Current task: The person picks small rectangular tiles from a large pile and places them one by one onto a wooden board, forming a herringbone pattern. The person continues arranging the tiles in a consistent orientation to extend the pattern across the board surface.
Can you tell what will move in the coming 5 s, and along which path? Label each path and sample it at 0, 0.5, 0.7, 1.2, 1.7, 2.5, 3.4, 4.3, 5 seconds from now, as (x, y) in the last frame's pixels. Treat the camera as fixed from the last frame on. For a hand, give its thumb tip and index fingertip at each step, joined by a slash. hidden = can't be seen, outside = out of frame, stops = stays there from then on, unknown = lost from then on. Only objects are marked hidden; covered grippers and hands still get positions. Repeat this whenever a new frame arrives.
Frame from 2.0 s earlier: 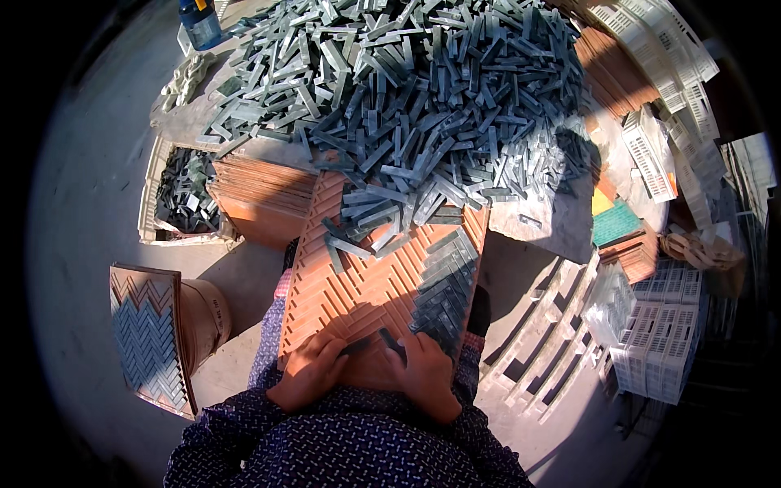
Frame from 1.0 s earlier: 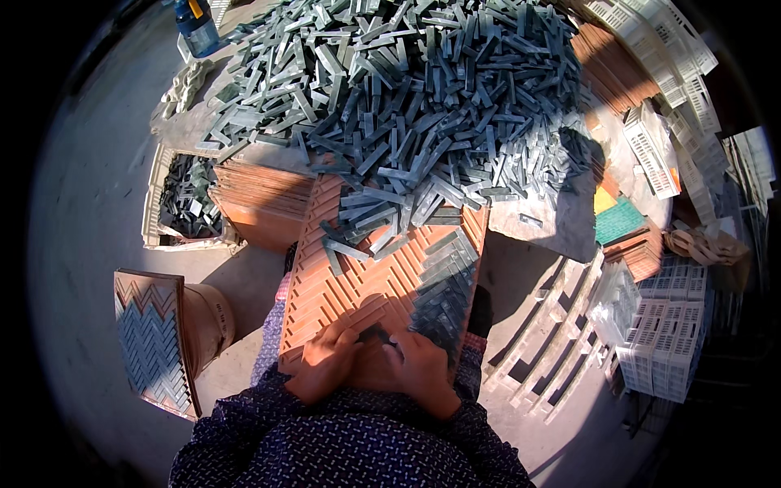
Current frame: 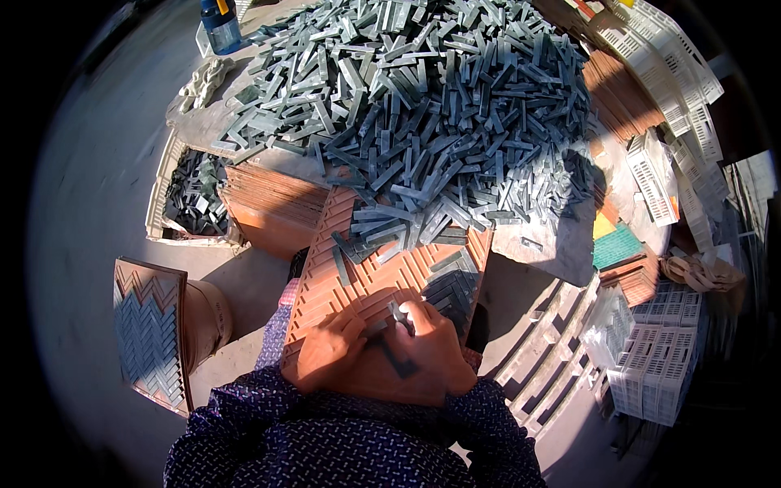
gray-green stone tile: (399, 315) (395, 338) (393, 341) (396, 344) stops
left hand: (361, 340)/(361, 324) (357, 343)/(361, 330) (352, 342)/(359, 329) (355, 334)/(362, 322) (353, 345)/(360, 331) (294, 351)/(298, 341) (332, 356)/(332, 339) (350, 353)/(355, 336) (273, 245)/(258, 220)
right hand: (401, 323)/(404, 307) (397, 351)/(401, 336) (396, 350)/(399, 341) (381, 323)/(381, 322) (392, 323)/(389, 312) (344, 375)/(349, 338) (377, 333)/(388, 324) (390, 342)/(388, 323) (404, 312)/(405, 300)

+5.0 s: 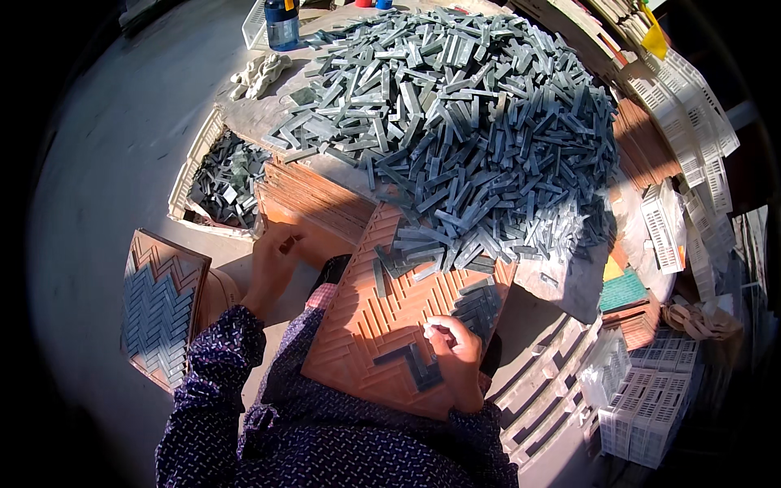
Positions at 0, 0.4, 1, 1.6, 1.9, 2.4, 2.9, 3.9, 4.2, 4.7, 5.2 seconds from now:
gray-green stone tile: (379, 278) (387, 307) (396, 345) (393, 346) (393, 346) (393, 346) (393, 346) hidden hidden hidden hidden
dark green stone tile: (387, 260) (387, 260) (387, 260) (387, 260) (387, 260) (387, 260) (393, 258) (396, 334) (398, 335) (402, 333) (396, 335)
gray stone tile: hidden hidden hidden hidden hidden (439, 281) (441, 279) (415, 348) stops
left hand: (309, 248)/(296, 221) (366, 285)/(363, 266) (378, 350)/(385, 338) (377, 288)/(386, 275) (370, 264)/(380, 248) (359, 284)/(366, 272) (371, 269)/(382, 253) (379, 344)/(384, 330) (383, 345)/(388, 332) (387, 341)/(393, 329) (402, 265)/(404, 246)
right hand: (429, 329)/(431, 319) (441, 333)/(442, 326) (453, 340)/(455, 333) (445, 303)/(451, 293) (433, 270)/(449, 256) (424, 382)/(424, 374) (435, 297)/(447, 285) (419, 345)/(420, 331) (416, 344)/(415, 326) (421, 341)/(426, 327) (430, 265)/(444, 261)

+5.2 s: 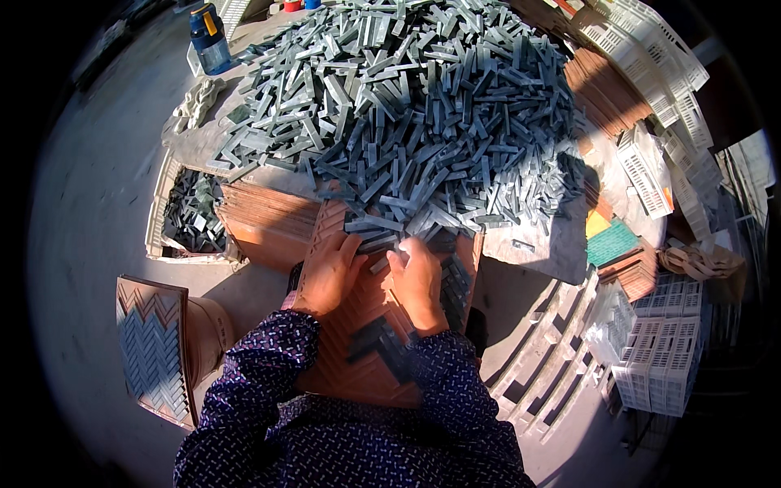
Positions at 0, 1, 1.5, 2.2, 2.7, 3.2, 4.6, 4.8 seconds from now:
light gray stone tile: (379, 264) (379, 264) (379, 264) (379, 264) (379, 264) (379, 264) (397, 278) (399, 303)
gray-green stone tile: (372, 246) (363, 309) (366, 314) (363, 318) (372, 320) (372, 320) hidden hidden
gray stone tile: (400, 248) (395, 312) (392, 317) (383, 325) hidden hidden hidden hidden
left hand: (360, 259)/(357, 240) (346, 327)/(347, 304) (350, 332)/(352, 311) (347, 319)/(349, 300) (362, 314)/(367, 300) (346, 332)/(353, 326) (356, 325)/(358, 319) (355, 324)/(356, 319)
right hand: (390, 253)/(403, 247) (402, 320)/(397, 299) (394, 322)/(391, 300) (385, 306)/(383, 303) (420, 314)/(419, 303) (400, 339)/(399, 328) (401, 279)/(397, 260) (405, 300)/(396, 283)

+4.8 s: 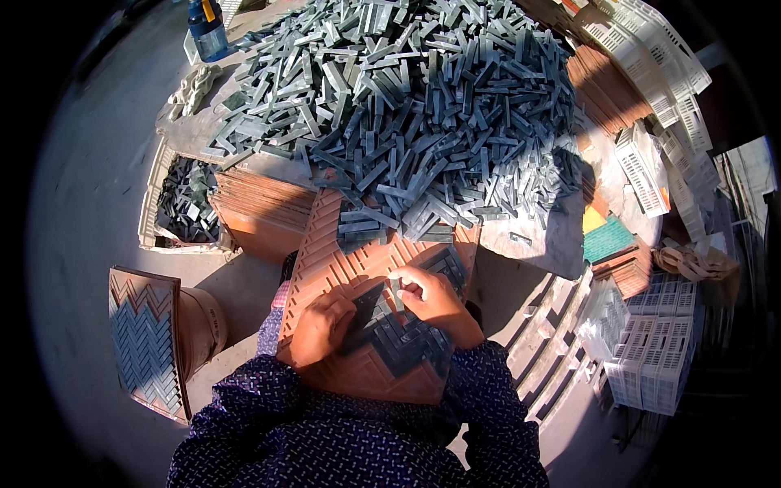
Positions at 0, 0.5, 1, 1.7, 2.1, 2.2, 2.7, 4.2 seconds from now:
gray stone tile: hidden hidden hidden (414, 291) (402, 291) (403, 293) (396, 288) hidden
left hand: (350, 315)/(351, 310) (351, 315)/(352, 310) (351, 267)/(353, 253) (356, 294)/(353, 278) (354, 297)/(352, 279) (356, 298)/(355, 282) (357, 296)/(359, 283) (370, 268)/(373, 259)
right hand: (401, 291)/(392, 274) (398, 302)/(393, 286) (397, 282)/(397, 280) (405, 291)/(409, 281) (400, 293)/(403, 287) (399, 293)/(404, 289) (394, 292)/(404, 291) (401, 289)/(408, 276)

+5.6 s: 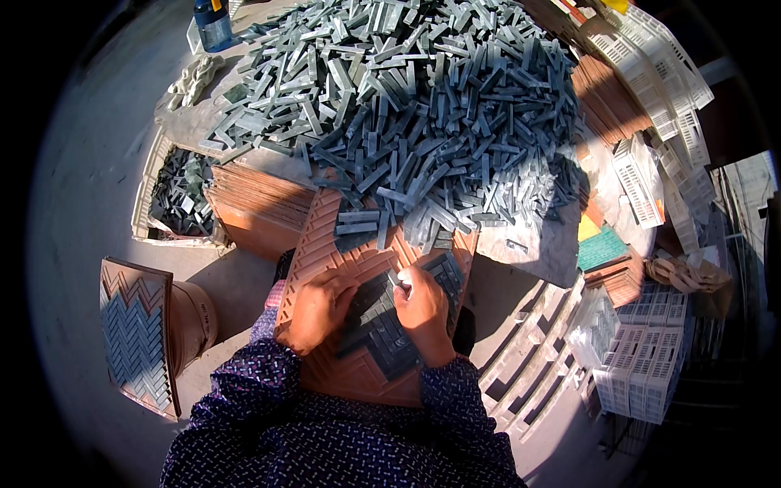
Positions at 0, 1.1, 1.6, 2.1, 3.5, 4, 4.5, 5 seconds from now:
left hand: (348, 290)/(352, 282) (379, 239)/(372, 229) (359, 288)/(358, 274) (347, 289)/(348, 273) (357, 268)/(357, 261) (345, 277)/(347, 269) (377, 298)/(387, 286) (317, 322)/(321, 310)
right hand: (394, 288)/(401, 277) (396, 281)/(397, 276) (399, 286)/(399, 267) (392, 271)/(392, 262) (404, 280)/(406, 275) (402, 266)/(394, 249) (426, 247)/(446, 235) (428, 266)/(436, 249)

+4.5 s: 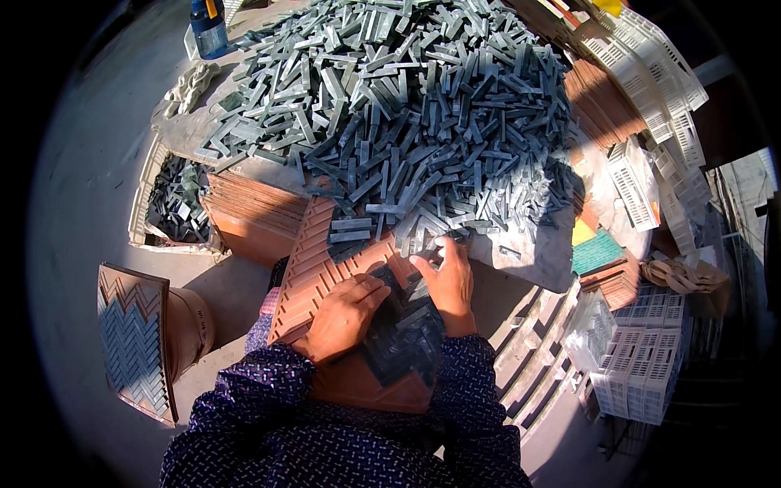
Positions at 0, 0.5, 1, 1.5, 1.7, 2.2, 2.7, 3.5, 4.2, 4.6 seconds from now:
light gray stone tile: (427, 251) (422, 250) (397, 263) (398, 260) hidden hidden hidden hidden hidden hidden
pale gray stone tile: hidden hidden hidden hidden hidden (426, 265) (429, 291) (391, 299) (400, 306) (399, 308)
left hand: (371, 305)/(380, 293) (311, 328)/(315, 317) (311, 330)/(315, 319) (341, 271)/(342, 261) (364, 266)/(369, 256) (386, 265)/(387, 254) (398, 278)/(390, 248) (390, 303)/(398, 289) (384, 319)/(384, 301) (380, 317)/(381, 304)
right hand: (420, 254)/(440, 241) (422, 272)/(429, 256) (399, 276)/(402, 264) (403, 253)/(412, 247) (403, 252)/(415, 247) (432, 290)/(435, 281) (428, 308)/(432, 295) (397, 305)/(405, 292) (420, 299)/(419, 294) (412, 302)/(409, 295)

